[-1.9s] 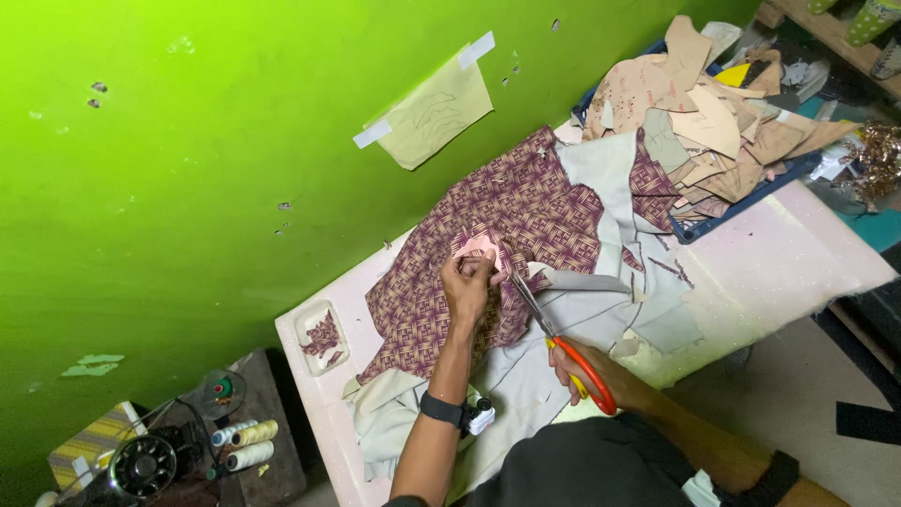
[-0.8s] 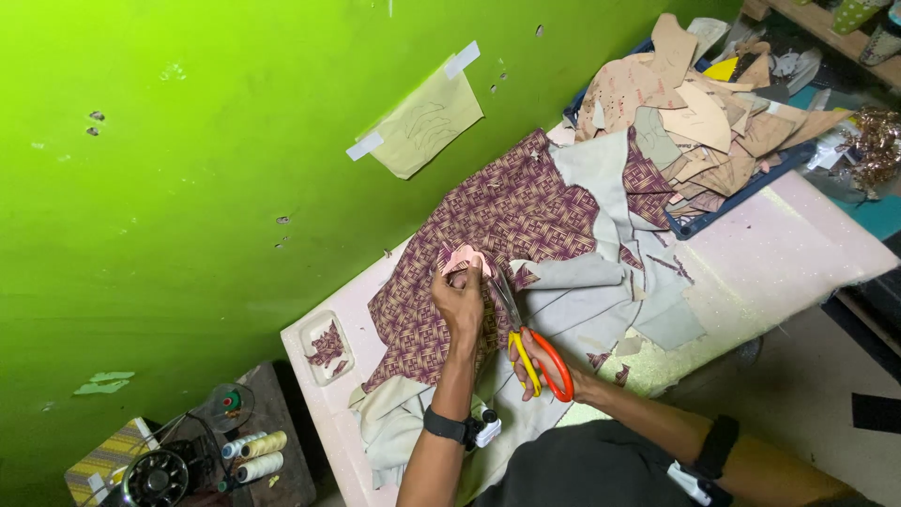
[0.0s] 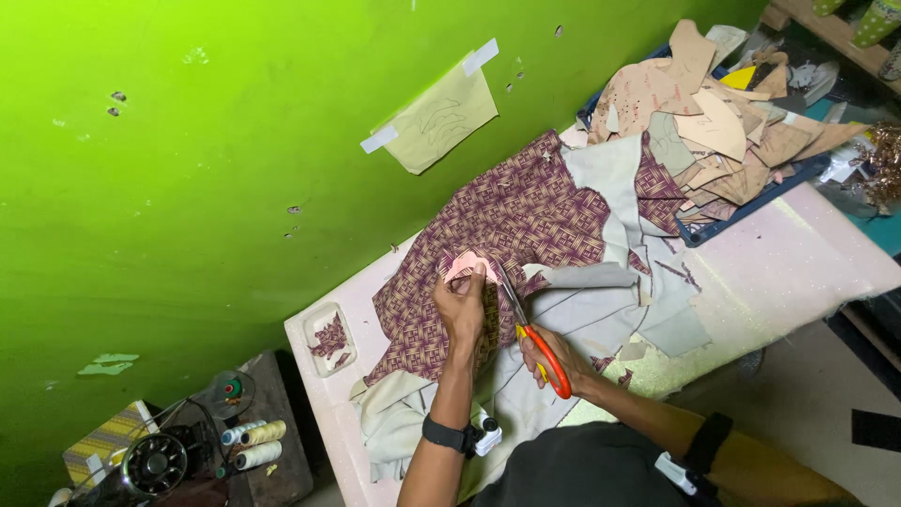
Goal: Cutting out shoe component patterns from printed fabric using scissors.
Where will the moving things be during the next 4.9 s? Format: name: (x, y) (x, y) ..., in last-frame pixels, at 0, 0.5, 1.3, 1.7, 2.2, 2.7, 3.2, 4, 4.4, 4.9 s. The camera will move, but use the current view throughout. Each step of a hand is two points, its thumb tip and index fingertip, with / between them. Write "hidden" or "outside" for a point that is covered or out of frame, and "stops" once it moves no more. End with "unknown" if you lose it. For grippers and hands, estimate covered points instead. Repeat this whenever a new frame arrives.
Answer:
orange and yellow scissors: (525, 328) (527, 327) (530, 322) (534, 322) (538, 323) (539, 324) (540, 323) (544, 316) (552, 317) (565, 328)
pink pattern with fabric cutout: (470, 263) (468, 262) (475, 265) (480, 265) (485, 271) (490, 272) (493, 274) (502, 279) (503, 276) (507, 290)
purple printed fabric sheet: (490, 235) (485, 236) (484, 238) (484, 238) (483, 240) (483, 240) (481, 241) (480, 243) stops
left hand: (480, 267)/(473, 265) (479, 268)/(473, 267) (486, 270)/(480, 266) (491, 273)/(482, 263) (494, 280)/(485, 265) (501, 283)/(486, 255) (501, 284)/(487, 247) (512, 291)/(492, 244) (508, 293)/(503, 272) (509, 306)/(509, 289)
right hand: (523, 333)/(523, 350) (522, 338)/(529, 352) (528, 334)/(535, 350) (533, 333)/(539, 350) (535, 335)/(545, 351) (547, 334)/(543, 351) (543, 337)/(547, 351) (547, 329)/(550, 343) (548, 331)/(555, 342) (562, 345)/(578, 352)

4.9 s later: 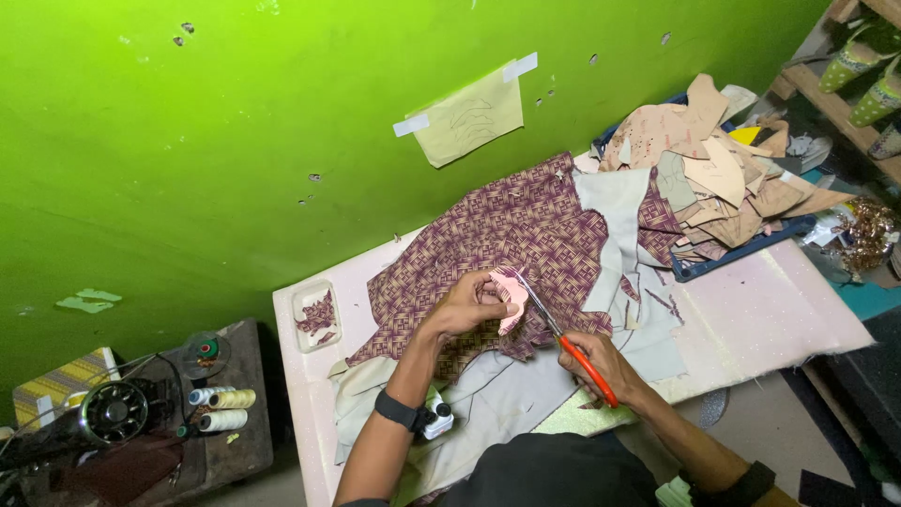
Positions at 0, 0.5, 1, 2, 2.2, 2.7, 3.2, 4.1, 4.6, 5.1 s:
orange and yellow scissors: (562, 339) (576, 342) (592, 354) (617, 358) (624, 356) (611, 370) (633, 335) (789, 239) (871, 203) outside
pink pattern with fabric cutout: (514, 294) (535, 301) (545, 313) (563, 322) (568, 328) (569, 329) (575, 321) (685, 279) (747, 248) (757, 244)
purple printed fabric sheet: (489, 249) (487, 256) (482, 265) (484, 264) (485, 264) (481, 270) (494, 276) stops
left hand: (514, 309)/(515, 293) (532, 321)/(536, 306) (535, 333)/(534, 323) (550, 340)/(554, 334) (557, 346)/(557, 336) (557, 349)/(563, 337) (562, 339)/(561, 330) (682, 309)/(676, 278) (739, 258)/(730, 247) (751, 254)/(733, 244)
right hand: (558, 355)/(571, 365) (574, 356)/(585, 369) (586, 366)/(598, 379) (608, 378)/(627, 383) (624, 380)/(629, 383) (613, 395)/(616, 388) (619, 362)/(638, 368) (712, 279)/(746, 266) (775, 252)/(812, 237) (790, 244)/(841, 224)

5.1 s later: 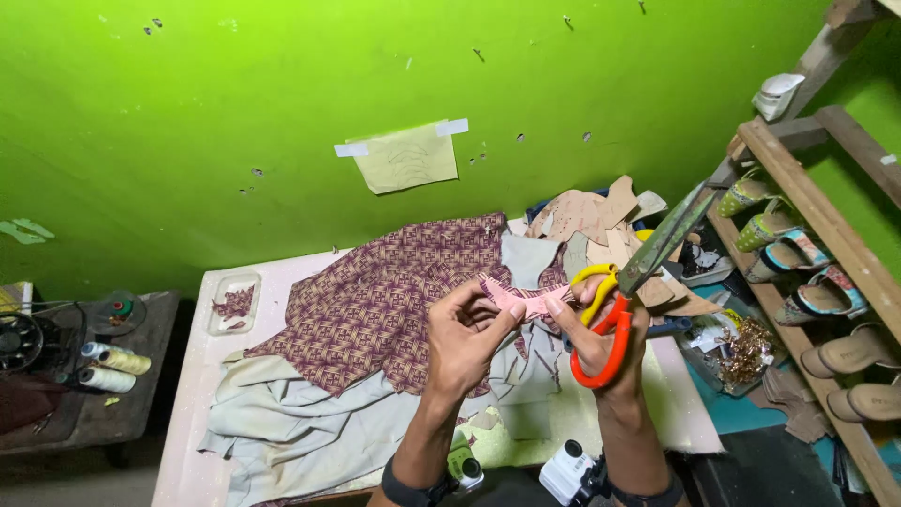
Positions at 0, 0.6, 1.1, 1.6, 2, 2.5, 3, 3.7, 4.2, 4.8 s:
orange and yellow scissors: (622, 286) (625, 276) (593, 292) (601, 293) (590, 299) (591, 320) (589, 320) (563, 363) (548, 379) (550, 374)
pink pattern with fabric cutout: (527, 303) (524, 297) (515, 294) (520, 296) (509, 295) (494, 294) (508, 308) (475, 289) (487, 291) (491, 292)
left hand: (518, 309)/(511, 299) (512, 296)/(509, 286) (506, 294)/(489, 261) (516, 310)/(502, 282) (507, 313)/(508, 289) (498, 314)/(492, 284) (508, 332)/(499, 296) (487, 317)/(473, 273) (495, 319)/(484, 275) (499, 320)/(489, 277)
right hand: (552, 309)/(583, 300) (560, 302)/(584, 293) (542, 323)/(563, 314) (544, 317)/(565, 311) (537, 323)/(555, 316) (545, 347)/(564, 338) (534, 341)/(555, 332) (553, 388)/(558, 374) (554, 410)/(544, 393) (550, 403)/(554, 396)

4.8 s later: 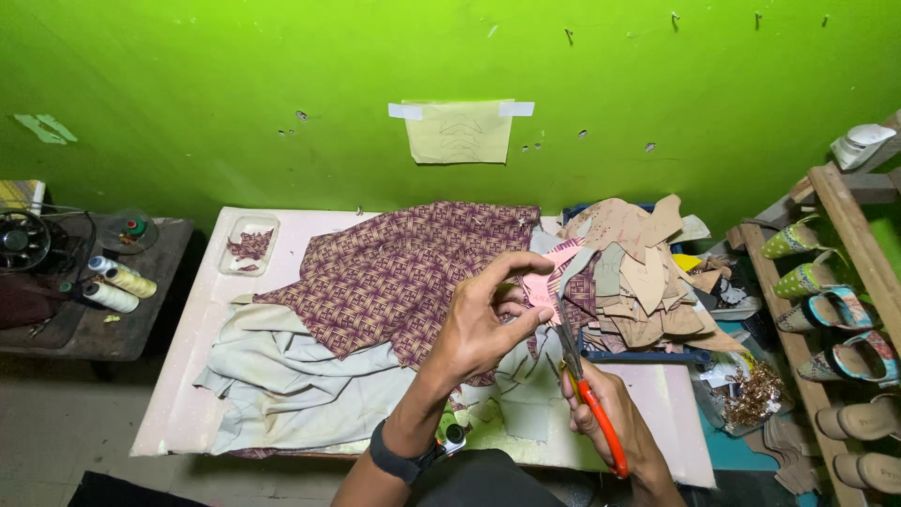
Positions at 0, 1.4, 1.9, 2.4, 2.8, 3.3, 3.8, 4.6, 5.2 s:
pink pattern with fabric cutout: (545, 282) (559, 292) (569, 293) (567, 298) (574, 310) (580, 310) (582, 313) (579, 307) (578, 305)
left hand: (547, 312)/(547, 265) (558, 325)/(560, 270) (566, 330)/(566, 272) (553, 299)/(548, 285) (563, 315)/(559, 308) stops
right hand: (580, 406)/(573, 397) (582, 415)/(581, 399) (572, 400)/(584, 397) (568, 411)/(584, 398) (586, 427)/(566, 379) (606, 428)/(567, 392) (595, 425)/(564, 368) (589, 418)/(559, 366) (587, 411)/(564, 375)

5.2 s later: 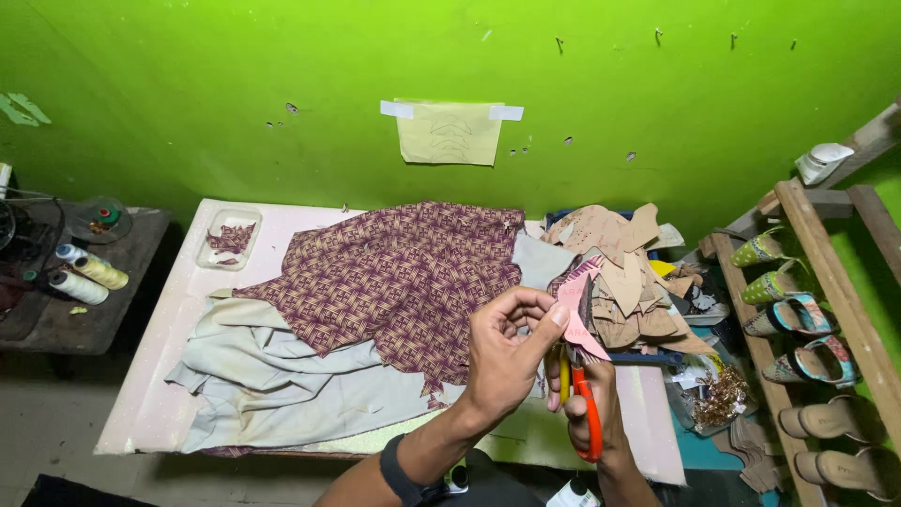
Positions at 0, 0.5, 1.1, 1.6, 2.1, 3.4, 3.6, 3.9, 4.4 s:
orange and yellow scissors: (577, 366) (580, 363) (574, 368) (574, 367) (578, 368) (643, 334) (627, 330) (614, 333) (678, 316)
pink pattern with fabric cutout: (573, 306) (576, 307) (564, 316) (570, 321) (571, 326) (548, 348) (541, 351) (544, 342) (563, 274)
left hand: (561, 315)/(560, 312) (567, 318)/(565, 317) (556, 302)/(555, 303) (560, 308)/(563, 306) (560, 316)/(561, 308) (547, 332)/(545, 327) (545, 344)/(539, 338) (552, 333)/(542, 322) (583, 331)/(584, 311)
right hand: (579, 409)/(552, 376) (585, 403)/(554, 369) (579, 413)/(545, 368) (571, 403)/(549, 381) (579, 413)/(554, 378) (593, 351)/(608, 347) (575, 352)/(597, 344) (566, 346)/(589, 342) (605, 305)/(629, 311)

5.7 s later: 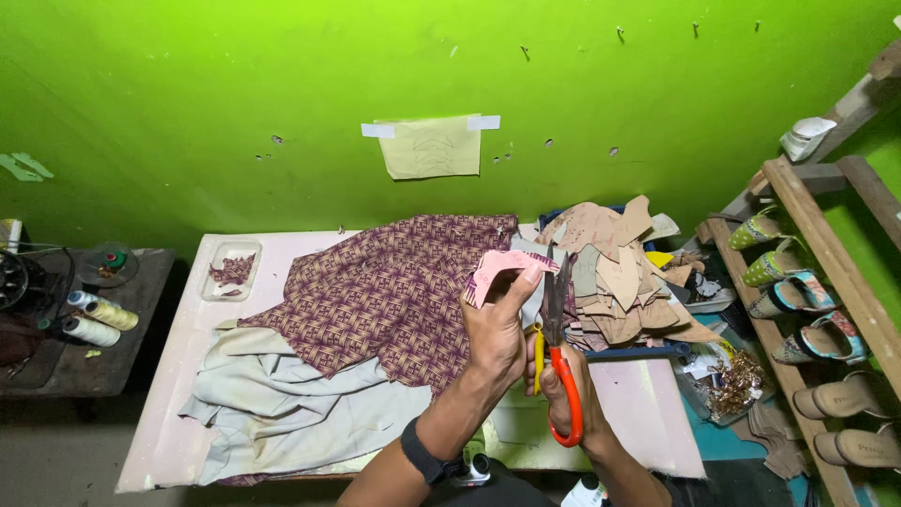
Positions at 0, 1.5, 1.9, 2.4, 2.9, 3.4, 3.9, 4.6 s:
orange and yellow scissors: (552, 339) (555, 340) (557, 340) (557, 340) (557, 342) (566, 356) (567, 356) (571, 366)
left hand: (535, 274)/(526, 264) (542, 281)/(538, 268) (545, 281)/(541, 271) (546, 283)/(537, 272) (543, 283)/(539, 275) (539, 288)/(538, 278) (541, 294)/(541, 286) (541, 301)/(540, 295)
right hand: (548, 377)/(527, 356) (566, 383)/(534, 365) (566, 382)/(538, 363) (566, 382)/(536, 357) (569, 385)/(533, 362) (575, 401)/(554, 377) (570, 398)/(554, 379) (568, 404)/(567, 393)

